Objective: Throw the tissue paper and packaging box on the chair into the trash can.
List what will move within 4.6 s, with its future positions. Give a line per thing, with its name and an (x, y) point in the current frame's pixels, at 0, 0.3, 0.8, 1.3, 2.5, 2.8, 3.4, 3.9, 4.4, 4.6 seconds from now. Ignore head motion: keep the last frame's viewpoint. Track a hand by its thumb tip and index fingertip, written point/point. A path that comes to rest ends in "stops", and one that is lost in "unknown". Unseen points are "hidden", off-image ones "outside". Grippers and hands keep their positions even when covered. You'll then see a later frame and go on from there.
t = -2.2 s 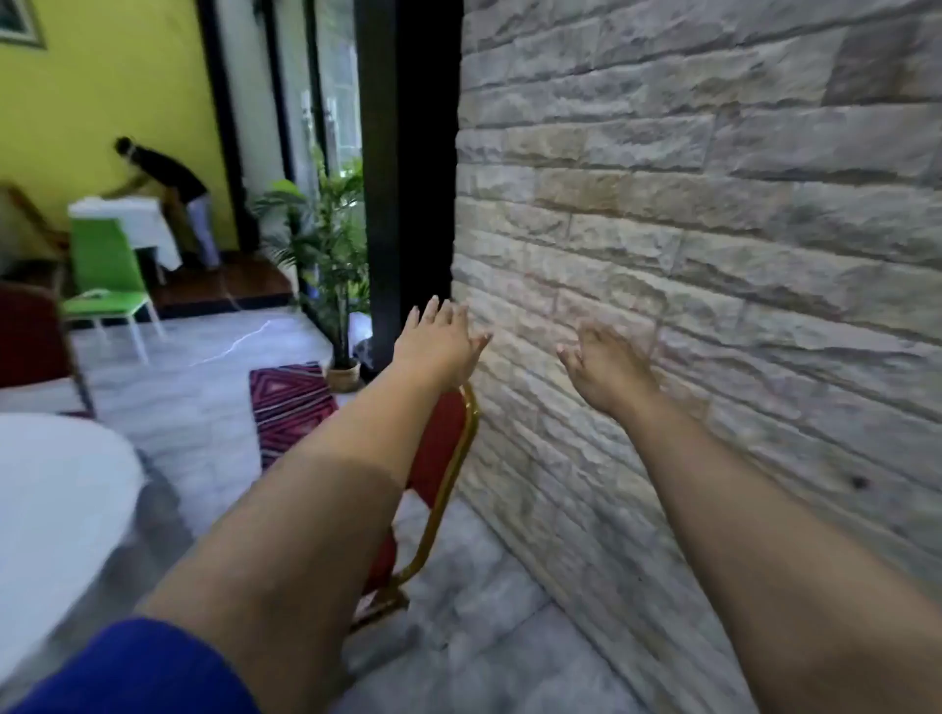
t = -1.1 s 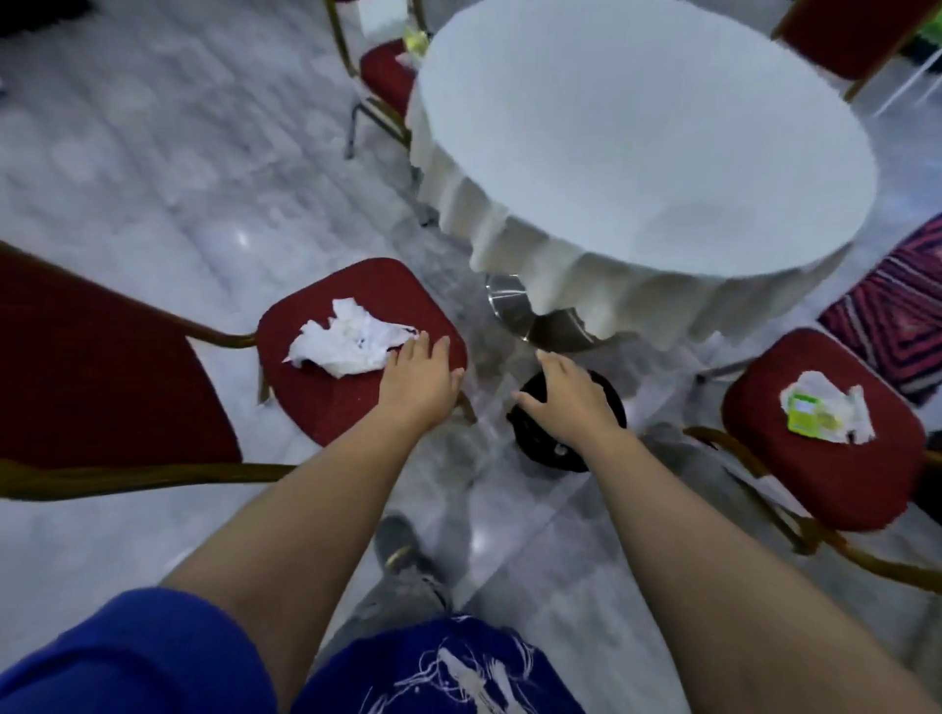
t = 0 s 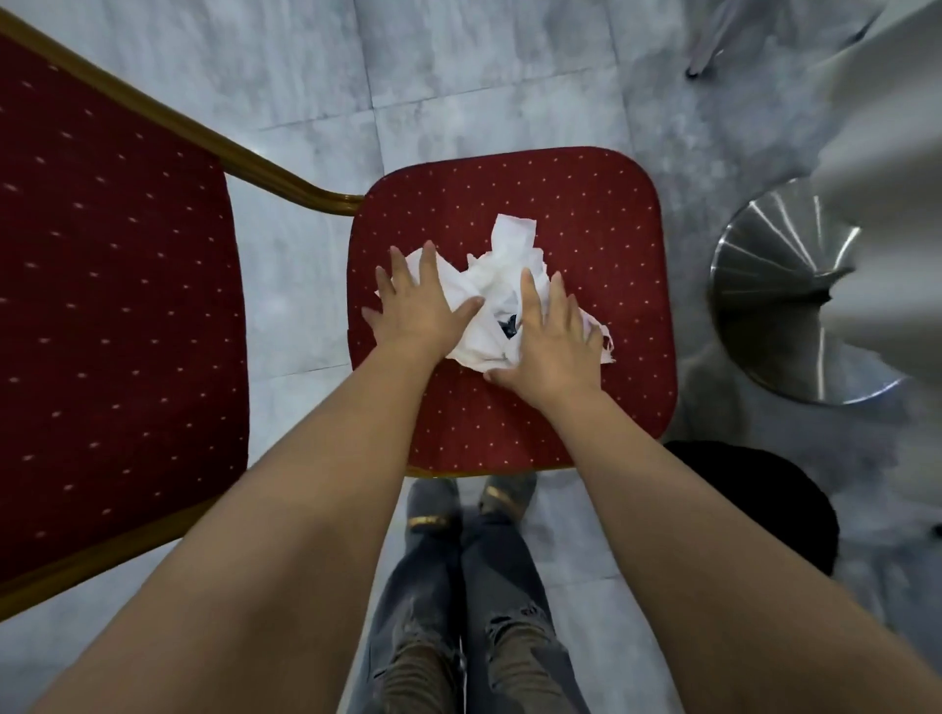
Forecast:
crumpled white tissue paper: (497, 294) (488, 287) (503, 320) (605, 406) (712, 506) (713, 508) (690, 490) stops
left hand: (477, 299)/(423, 243) (479, 287)/(435, 260) (496, 318)/(502, 327) (645, 423)/(615, 413) (776, 552)/(751, 532) (793, 578)/(764, 542) outside outside outside outside
right hand: (485, 369)/(533, 269) (482, 343)/(507, 259) (494, 324)/(516, 296) (649, 435)/(654, 400) (783, 573)/(787, 536) (818, 609)/(821, 577) outside outside outside outside

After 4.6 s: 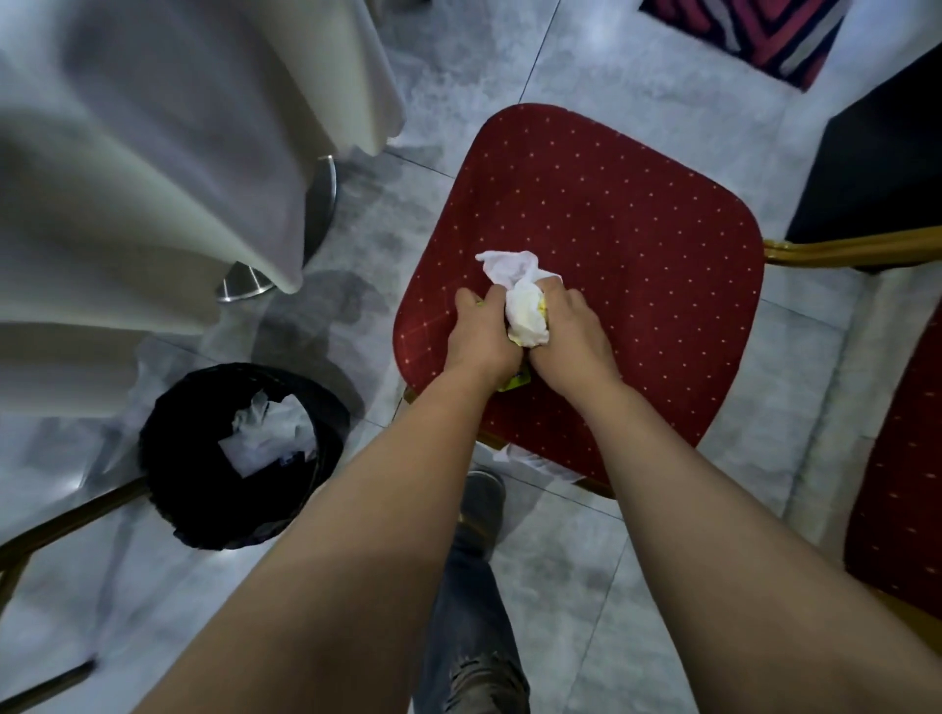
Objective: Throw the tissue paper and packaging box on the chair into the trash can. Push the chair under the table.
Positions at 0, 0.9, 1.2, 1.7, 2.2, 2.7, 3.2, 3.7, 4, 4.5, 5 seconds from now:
green packaging box with tissue: (521, 306) (277, 459) (268, 451) (283, 441) stops
left hand: (521, 328)/(508, 302) (194, 526)/(196, 494) (178, 508)/(162, 473) (124, 531)/(114, 502) outside unknown
right hand: (536, 332)/(535, 290) (229, 522)/(232, 458) (210, 510)/(224, 445) (175, 522)/(206, 465) outside unknown

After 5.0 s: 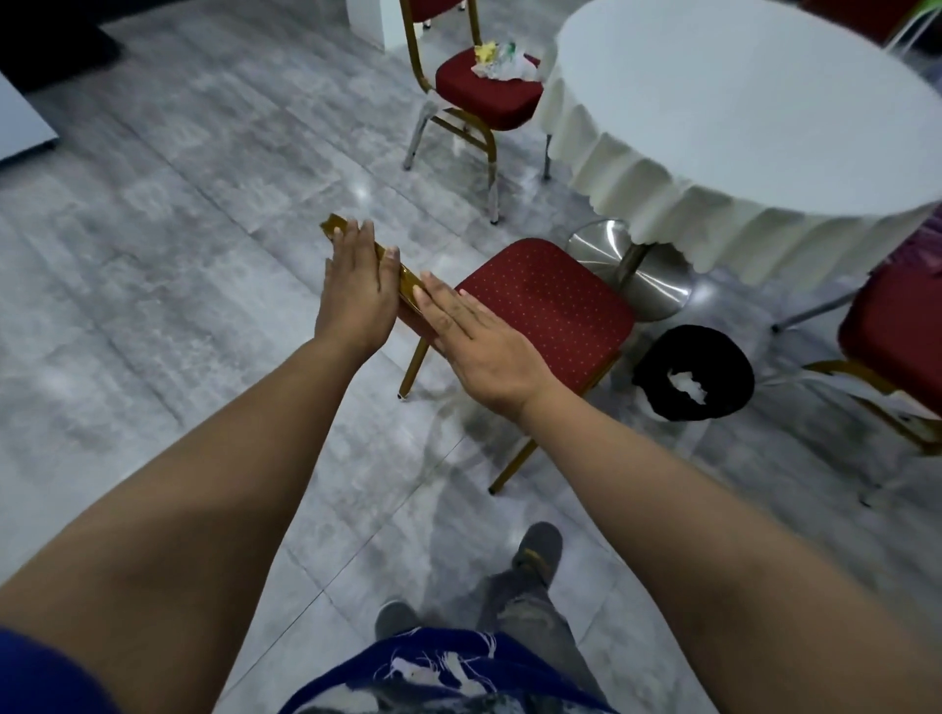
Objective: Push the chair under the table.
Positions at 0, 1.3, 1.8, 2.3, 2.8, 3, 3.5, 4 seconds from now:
red chair with gold frame: (515, 309) (635, 196) (635, 169) (551, 275) (551, 275) (551, 275) (551, 275) hidden
left hand: (387, 249)/(363, 221) (568, 129)/(536, 115) (575, 103)/(545, 91) (624, 122)/(598, 88) (853, 246)/(835, 215) outside/(941, 261) outside outside
right hand: (443, 334)/(426, 288) (615, 207)/(601, 158) (618, 188)/(606, 136) (678, 205)/(693, 171) (890, 299)/(918, 284) outside outside outside

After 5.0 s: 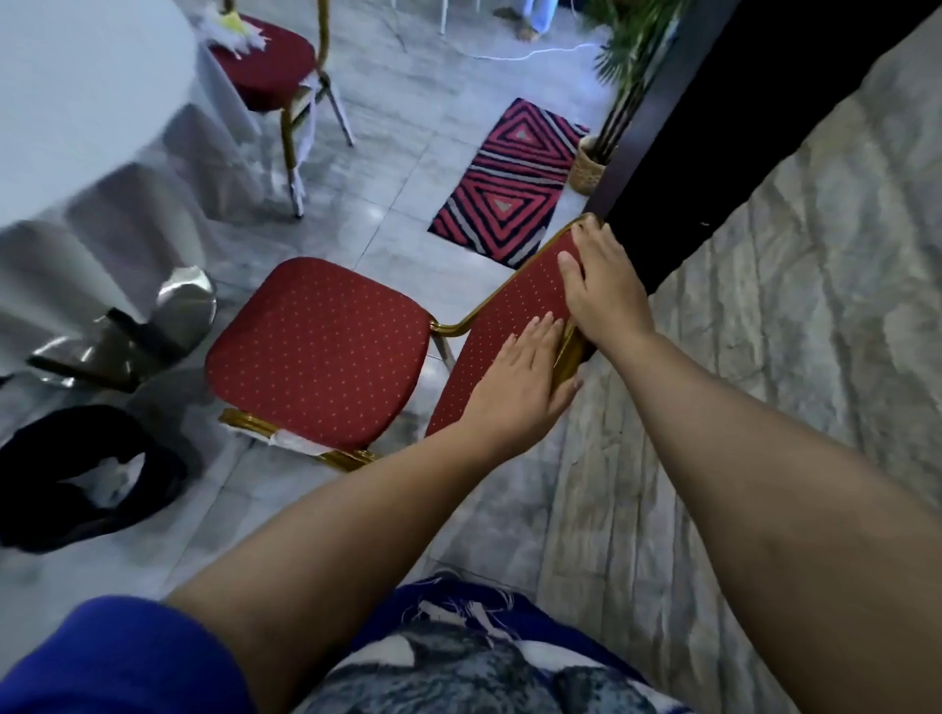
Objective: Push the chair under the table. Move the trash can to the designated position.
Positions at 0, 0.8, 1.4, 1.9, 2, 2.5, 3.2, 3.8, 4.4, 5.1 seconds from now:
red chair with gold frame: (368, 361) (330, 334) (209, 260) (156, 236) (157, 233) (181, 208) (191, 209) (291, 292) stops
left hand: (578, 375)/(555, 318) (495, 342)/(476, 281) (339, 257)/(323, 206) (271, 227)/(257, 174) (274, 227)/(260, 172) (289, 187)/(271, 139) (265, 206)/(230, 173) outside outside outside
right hand: (568, 252)/(582, 224) (489, 217)/(502, 188) (337, 137)/(360, 114) (276, 108)/(292, 84) (276, 106)/(289, 83) (276, 71)/(286, 57) (247, 105)/(257, 80) (19, 349)/(34, 321) (79, 470)/(96, 444) (119, 437)/(137, 426)

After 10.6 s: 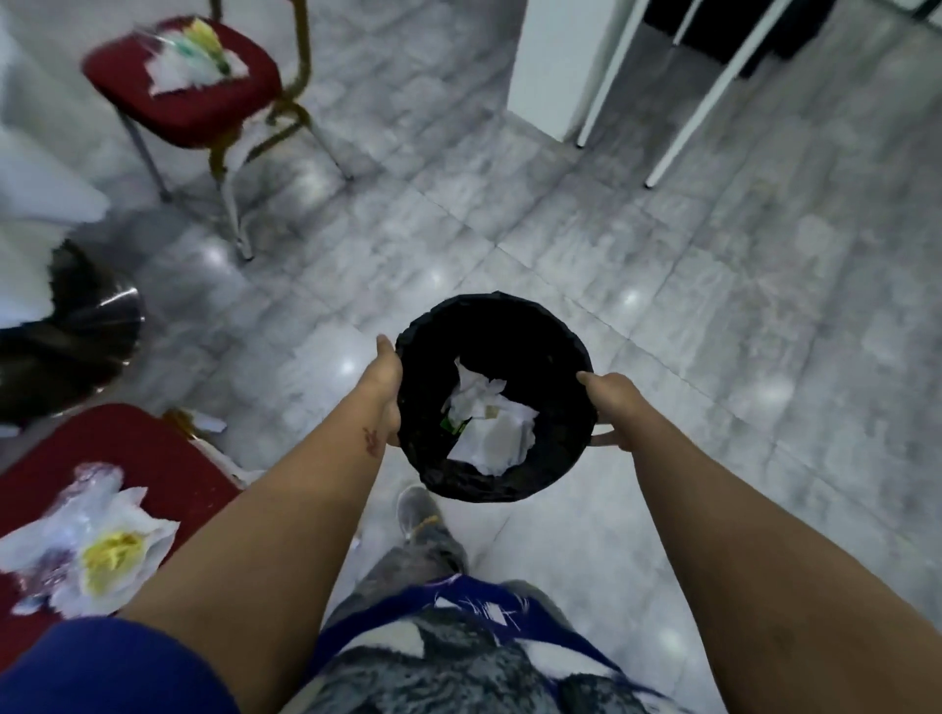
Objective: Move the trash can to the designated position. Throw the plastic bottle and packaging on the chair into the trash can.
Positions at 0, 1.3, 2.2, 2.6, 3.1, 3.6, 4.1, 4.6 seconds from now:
round trash can with black liner: (495, 396) (231, 245) (234, 292) (234, 294) (222, 293) stops
left hand: (391, 336)/(434, 381) (123, 251)/(177, 266) (178, 317)/(201, 330) (182, 319)/(202, 328) (169, 309)/(185, 336) (107, 405)/(89, 446) (90, 549)/(92, 604) (74, 554)/(105, 579)
right hand: (577, 379)/(572, 394) (254, 191)/(272, 202) (246, 253)/(251, 253) (245, 262)/(250, 260) (225, 257)/(224, 246) (142, 353)/(113, 337) (91, 503)/(16, 490) (105, 529)/(59, 518)

